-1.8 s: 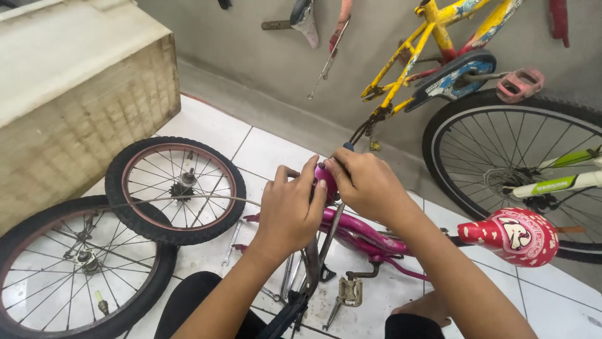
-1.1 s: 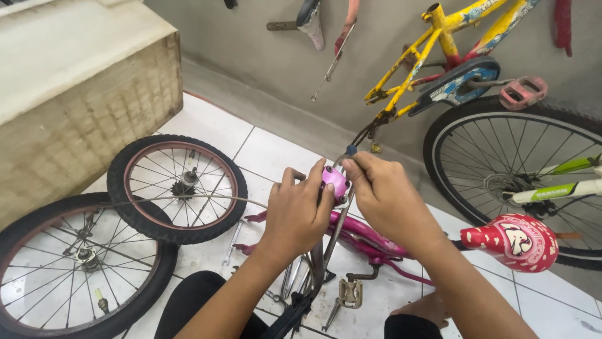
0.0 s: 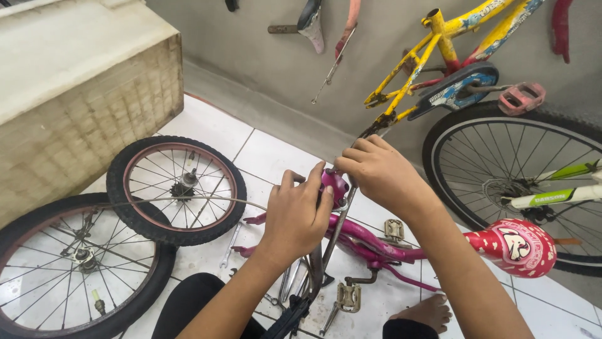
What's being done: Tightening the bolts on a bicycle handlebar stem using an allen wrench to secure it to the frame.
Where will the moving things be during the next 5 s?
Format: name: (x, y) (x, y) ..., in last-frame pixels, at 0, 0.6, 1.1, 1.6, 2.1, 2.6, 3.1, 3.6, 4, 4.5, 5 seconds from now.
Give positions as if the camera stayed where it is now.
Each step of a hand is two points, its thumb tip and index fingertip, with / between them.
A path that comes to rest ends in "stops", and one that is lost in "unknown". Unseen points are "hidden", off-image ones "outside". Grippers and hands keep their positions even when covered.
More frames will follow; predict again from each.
silver allen wrench: (337, 169) (337, 172) (375, 240) (378, 236) (381, 234) (337, 165) (345, 167) (335, 169) (332, 170) (370, 248) (350, 156)
right hand: (345, 166)/(345, 174) (350, 169)/(345, 178) (336, 170)/(339, 192) (337, 171)/(336, 195) (335, 169)/(333, 188) (344, 159)/(341, 186) (355, 166)/(354, 180) (346, 168)/(341, 176) (348, 167)/(340, 176) (337, 170)/(335, 192) (362, 147)/(354, 170)

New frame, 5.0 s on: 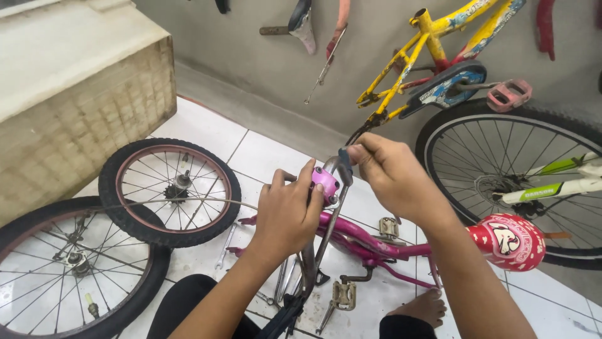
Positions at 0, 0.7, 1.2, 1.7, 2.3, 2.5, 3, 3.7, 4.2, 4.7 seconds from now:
silver allen wrench: (344, 153) hidden hidden (376, 137) (371, 129) (369, 126) hidden hidden (348, 163) (350, 188)
left hand: (320, 187)/(315, 164) (318, 187)/(315, 165) (317, 188)/(315, 166) (317, 188)/(313, 167) (318, 188)/(313, 168) (318, 189)/(314, 166) (318, 194)/(315, 168) (319, 191)/(335, 155) (319, 192)/(338, 161) (318, 194)/(336, 162)
right hand: (356, 144)/(348, 167) (337, 162)/(331, 170) (342, 165)/(329, 172) (331, 164)/(327, 169) (332, 169)/(329, 173) (336, 168)/(330, 168) (300, 182)/(309, 152) (344, 141)/(333, 115) (347, 172)/(360, 163) (352, 225)/(352, 216)

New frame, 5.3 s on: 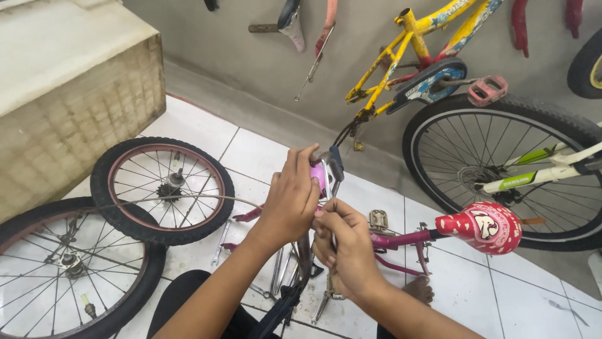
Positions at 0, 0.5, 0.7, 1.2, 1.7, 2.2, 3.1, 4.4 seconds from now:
silver allen wrench: (328, 188) (329, 180) (331, 185) (335, 198) (333, 161) (332, 153) hidden (332, 159)
left hand: (314, 187)/(315, 148) (315, 181)/(316, 153) (316, 182)/(319, 152) (313, 179)/(325, 154) (311, 177)/(320, 149) (309, 181)/(333, 151) (310, 181)/(333, 152) (308, 179)/(311, 142)
right hand: (321, 214)/(322, 220) (342, 193)/(329, 211) (342, 201)/(337, 184) (334, 175)/(324, 172) (348, 171)/(332, 161) (348, 161)/(327, 153) (339, 153)/(320, 154) (342, 160)/(352, 175)

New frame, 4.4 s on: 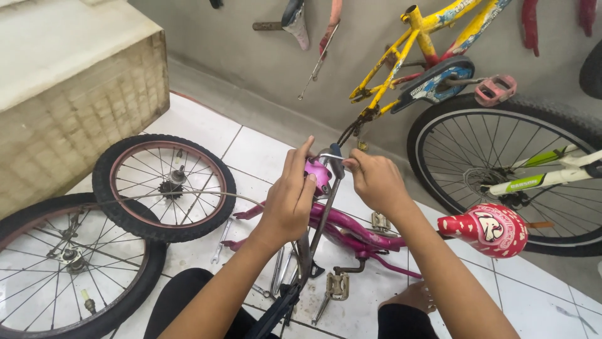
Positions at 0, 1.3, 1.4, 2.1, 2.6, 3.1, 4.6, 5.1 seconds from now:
silver allen wrench: (334, 157) (324, 159) (323, 160) (329, 158) (322, 152) (333, 117) hidden (327, 155)
left hand: (309, 177)/(313, 139) (309, 178)/(318, 145) (311, 179)/(321, 147) (308, 178)/(315, 146) (307, 180)/(320, 145) (308, 179)/(319, 155) (309, 179)/(329, 155) (308, 179)/(319, 150)
right hand: (345, 158)/(355, 174) (326, 164)/(321, 157) (326, 168)/(321, 160) (341, 155)/(333, 161) (329, 150)/(316, 155) (326, 144)/(305, 144) (322, 155)/(319, 142) (331, 149)/(327, 151)

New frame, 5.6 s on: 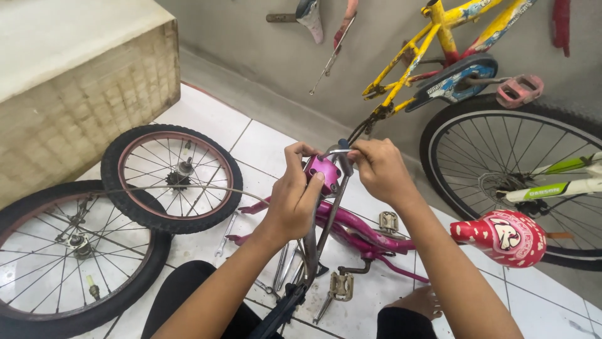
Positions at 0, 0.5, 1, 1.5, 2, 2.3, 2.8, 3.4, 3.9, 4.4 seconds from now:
silver allen wrench: (340, 152) (341, 157) (341, 158) (380, 151) (353, 182) (354, 184) (354, 186) (353, 192) (383, 181) (381, 202)
left hand: (317, 175)/(314, 155) (317, 176)/(313, 154) (318, 176)/(316, 156) (327, 189)/(321, 153) (303, 154)/(325, 171) (307, 153)/(311, 182) (292, 172)/(302, 152) (329, 214)/(312, 205) (324, 213)/(312, 207) (327, 224)/(322, 199)
right hand: (349, 146)/(352, 165) (358, 161)/(354, 176) (350, 162)/(354, 188) (371, 160)/(373, 174) (344, 185)/(339, 194) (348, 188)/(339, 198) (338, 194)/(341, 194) (334, 195)/(340, 194) (368, 188)/(374, 188) (371, 195)/(373, 189)

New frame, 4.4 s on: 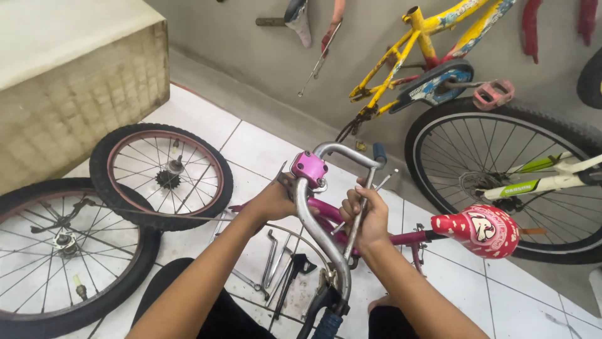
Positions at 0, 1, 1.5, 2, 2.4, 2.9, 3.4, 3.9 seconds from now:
silver allen wrench: (369, 196) (390, 191) (388, 187) (397, 182) (388, 189) (392, 184) (397, 174) (409, 227)
silver handlebar with pink stem clamp: (305, 184) (313, 185) (307, 181) (309, 186) (304, 193) (306, 195) (305, 197) (301, 201)
left hand: (317, 218)/(312, 193) (302, 209)/(313, 170) (327, 199)/(316, 181) (316, 207)/(308, 177) (317, 210)/(308, 198) (314, 213)/(309, 204) (313, 219)/(314, 204) (313, 172)/(323, 131)
right hand: (359, 189)/(361, 183) (394, 182)/(386, 174) (398, 166)/(395, 175) (388, 164)/(391, 173) (374, 172)/(384, 170) (395, 159)/(391, 154) (396, 156)/(383, 162) (408, 205)/(400, 197)

